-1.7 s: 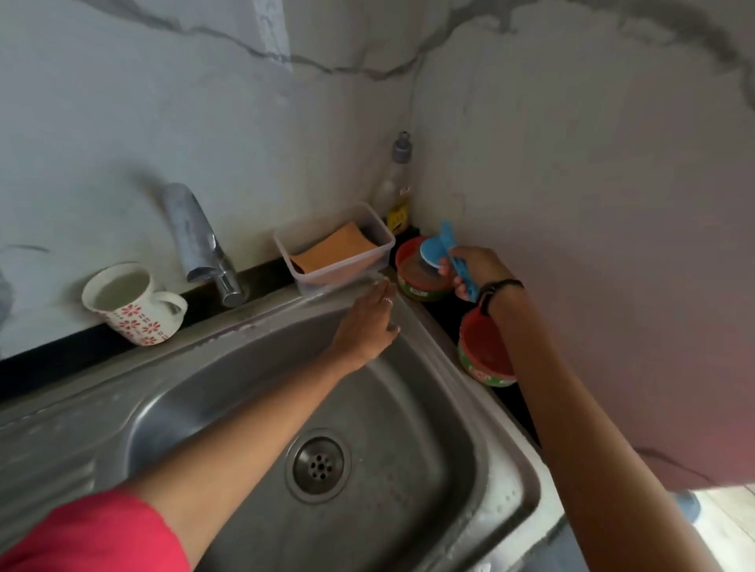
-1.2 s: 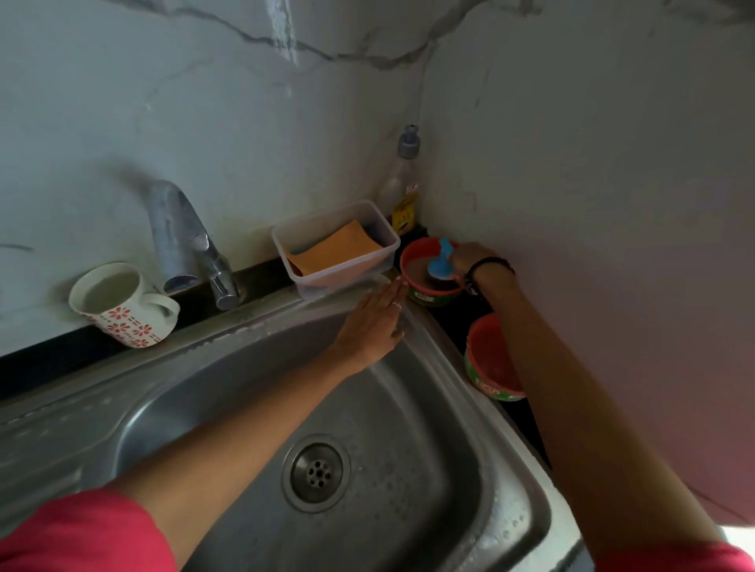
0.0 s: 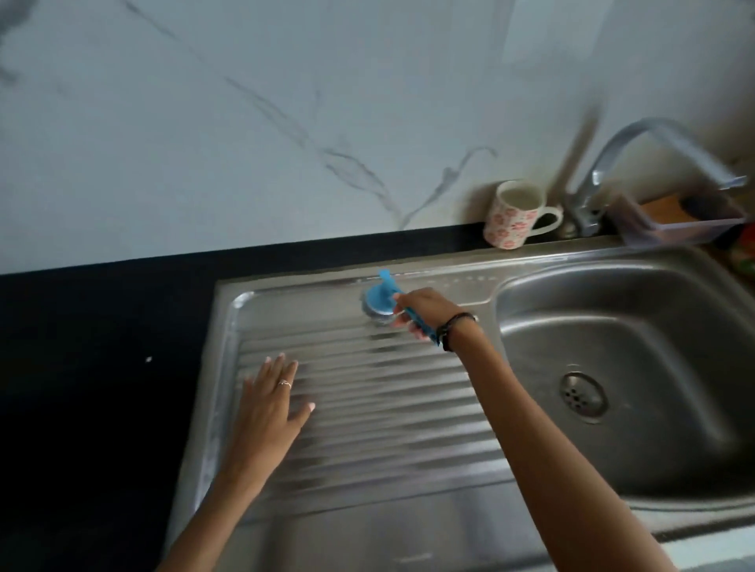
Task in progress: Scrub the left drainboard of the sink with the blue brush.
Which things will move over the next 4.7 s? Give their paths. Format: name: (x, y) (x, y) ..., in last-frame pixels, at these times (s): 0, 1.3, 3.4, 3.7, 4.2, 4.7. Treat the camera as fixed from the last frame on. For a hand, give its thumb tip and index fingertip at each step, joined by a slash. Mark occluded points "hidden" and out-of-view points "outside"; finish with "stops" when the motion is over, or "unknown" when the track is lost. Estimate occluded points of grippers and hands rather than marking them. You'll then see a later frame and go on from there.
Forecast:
blue dish brush: (398, 305) (419, 302) (398, 298) (307, 309) (433, 303) (467, 327)
left hand: (313, 395)/(292, 349) (236, 472)/(233, 397) (299, 555)/(289, 507) (298, 513)/(289, 478) (292, 558)/(287, 524) (291, 549)/(283, 547)
right hand: (398, 299)/(395, 314) (412, 308)/(423, 312) (378, 300)/(385, 302) (305, 313)/(310, 309) (425, 308)/(430, 308) (457, 330)/(466, 334)

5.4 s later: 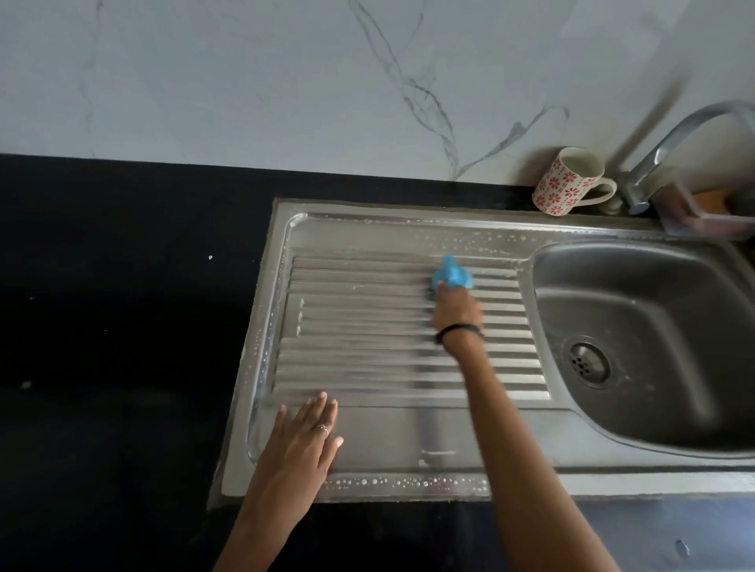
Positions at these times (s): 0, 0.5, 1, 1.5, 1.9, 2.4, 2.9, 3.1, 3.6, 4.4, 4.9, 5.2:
blue dish brush: (453, 284) (335, 325) (297, 301) (299, 263) (476, 292) (417, 310) (542, 360) (545, 298) (573, 380) (504, 329) (359, 329) (427, 341)
left hand: (332, 420)/(323, 424) (311, 422)/(320, 424) (306, 441)/(319, 418) (310, 420)/(323, 391) (358, 442)/(356, 435) (378, 423)/(383, 386) (373, 427)/(386, 384) (378, 426)/(387, 383) (369, 428)/(384, 384) (315, 461)/(335, 396) (295, 458)/(312, 398) (282, 451)/(306, 393)
right hand: (444, 285)/(447, 293) (332, 334)/(332, 337) (295, 310)/(293, 301) (293, 270)/(298, 273) (476, 294)/(476, 294) (413, 320)/(406, 312) (537, 367)/(530, 361) (545, 299)/(541, 301) (579, 397)/(559, 374) (506, 338)/(496, 327) (356, 336)/(360, 353) (416, 350)/(414, 348)

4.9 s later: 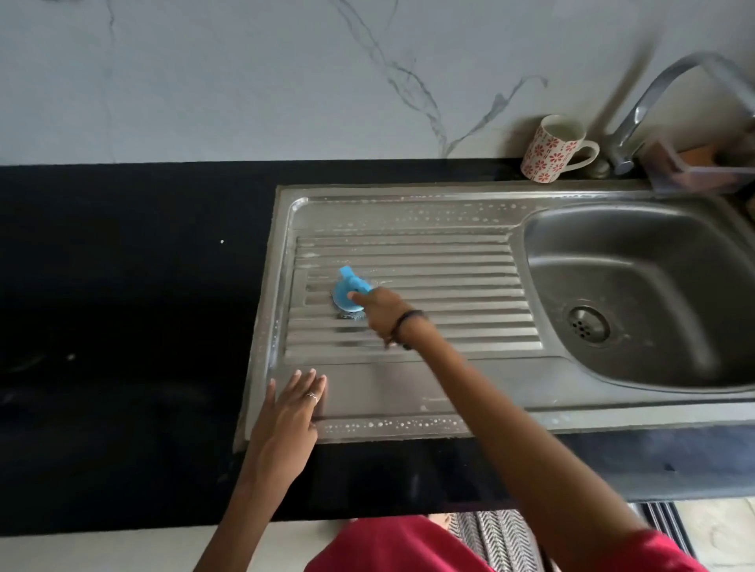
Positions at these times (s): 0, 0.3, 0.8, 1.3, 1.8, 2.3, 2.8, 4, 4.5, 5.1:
blue dish brush: (359, 292) (422, 299) (321, 326) (486, 312) (432, 319) (517, 332) (379, 359) (290, 341) (333, 360) (412, 374)
left hand: (307, 407)/(319, 354) (295, 401)/(314, 350) (291, 397)/(313, 359) (297, 398)/(315, 358) (323, 390)/(345, 357) (350, 396)/(378, 373) (339, 399)/(344, 380) (275, 442)/(244, 376) (310, 430)/(280, 364) (331, 436)/(307, 355)
right hand: (356, 297)/(361, 315) (412, 307)/(411, 308) (317, 335)/(311, 325) (479, 318)/(479, 312) (429, 325)/(426, 318) (510, 331)/(516, 340) (372, 358)/(381, 374) (279, 347)/(289, 355) (326, 366)/(331, 373) (405, 382)/(401, 367)

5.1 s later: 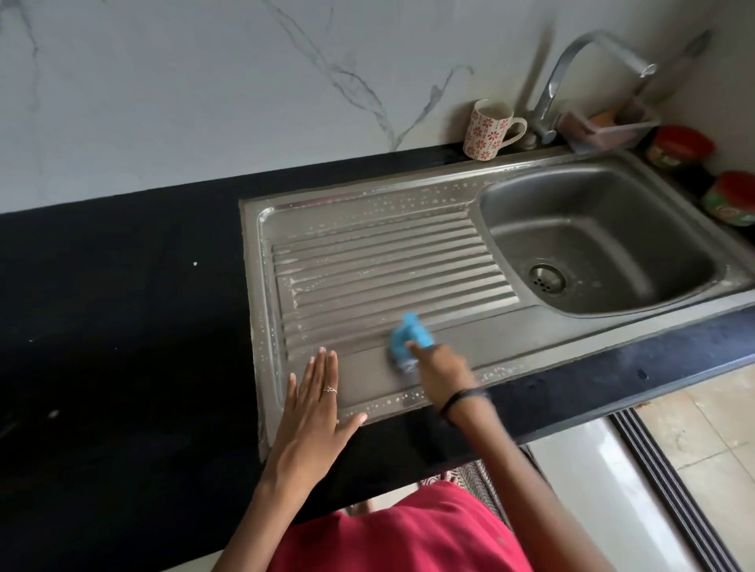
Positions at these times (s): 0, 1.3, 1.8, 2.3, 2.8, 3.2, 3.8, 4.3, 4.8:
blue dish brush: (419, 344) (409, 293) (461, 308) (507, 308) (554, 296) (605, 312) (587, 302) (571, 266) (507, 192)
left hand: (362, 414)/(319, 348) (370, 395)/(334, 328) (379, 415)/(352, 342) (426, 393)/(393, 337) (515, 361)/(469, 307) (536, 352)/(489, 307) (528, 325)/(497, 278) (508, 305)/(481, 262) (502, 271)/(478, 229)
right hand: (415, 352)/(406, 342) (406, 301)/(403, 297) (462, 314)/(459, 312) (501, 307)/(502, 320) (540, 304)/(533, 308) (594, 320)/(578, 322) (569, 304)/(571, 330) (548, 278)/(567, 294) (490, 197)/(497, 212)

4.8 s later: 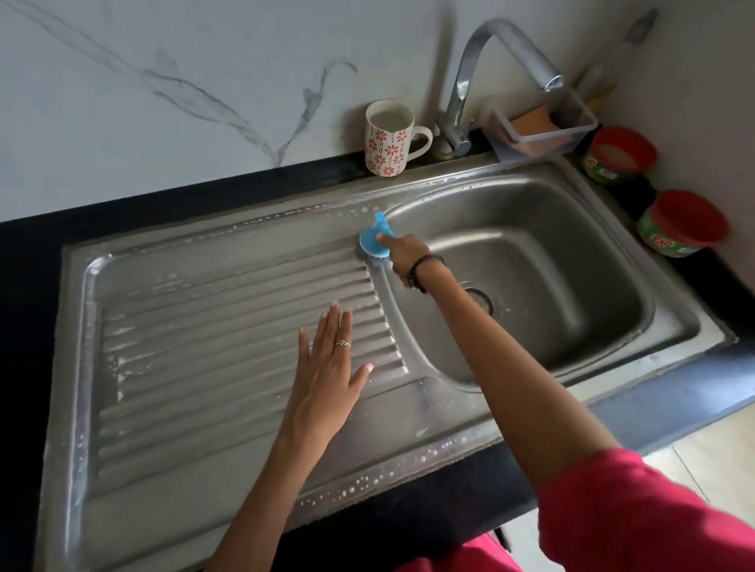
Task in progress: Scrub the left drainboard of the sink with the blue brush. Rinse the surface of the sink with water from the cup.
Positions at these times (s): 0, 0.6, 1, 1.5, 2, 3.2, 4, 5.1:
blue dish brush: (385, 239) (418, 311) (447, 250) (638, 256) outside outside hidden hidden
white mug with red flowers: (389, 139) (389, 139) (389, 139) (389, 139) (389, 139) (389, 139) (391, 137) (175, 218)
left hand: (370, 351)/(334, 301) (371, 356)/(338, 303) (397, 344)/(362, 295) (557, 323)/(526, 262) (685, 322)/(654, 248) (500, 239)/(485, 200) (363, 291)/(337, 269) (131, 301)/(104, 274)
right hand: (377, 236)/(386, 255) (411, 309)/(424, 333) (445, 269)/(440, 247) (620, 271)/(619, 254) (746, 288)/(748, 284) (499, 175)/(488, 179) (396, 123)/(405, 139) (166, 188)/(180, 194)

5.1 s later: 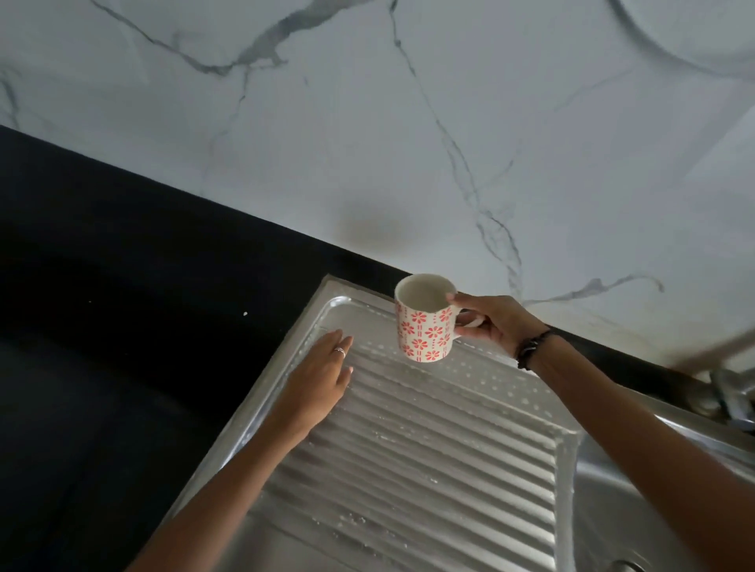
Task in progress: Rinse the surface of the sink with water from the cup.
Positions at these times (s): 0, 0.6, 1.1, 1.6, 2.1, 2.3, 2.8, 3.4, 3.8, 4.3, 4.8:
white mug with red flowers: (427, 318) (371, 287) (353, 315) (326, 344) (304, 382) (298, 394) (265, 449) (238, 507) (235, 540) outside outside
left hand: (352, 358)/(350, 323) (331, 341)/(323, 308) (316, 359)/(310, 325) (286, 447)/(283, 411) (271, 476)/(257, 408) (253, 508)/(261, 441) (228, 538)/(223, 473) outside outside outside/(168, 562) outside
right hand: (446, 300)/(446, 305) (365, 265)/(383, 269) (345, 298)/(364, 302) (321, 327)/(336, 324) (288, 367)/(326, 370) (289, 382)/(306, 376) (240, 439)/(280, 428) (188, 513)/(239, 475) (183, 546)/(240, 502) outside/(247, 522) outside/(311, 560)

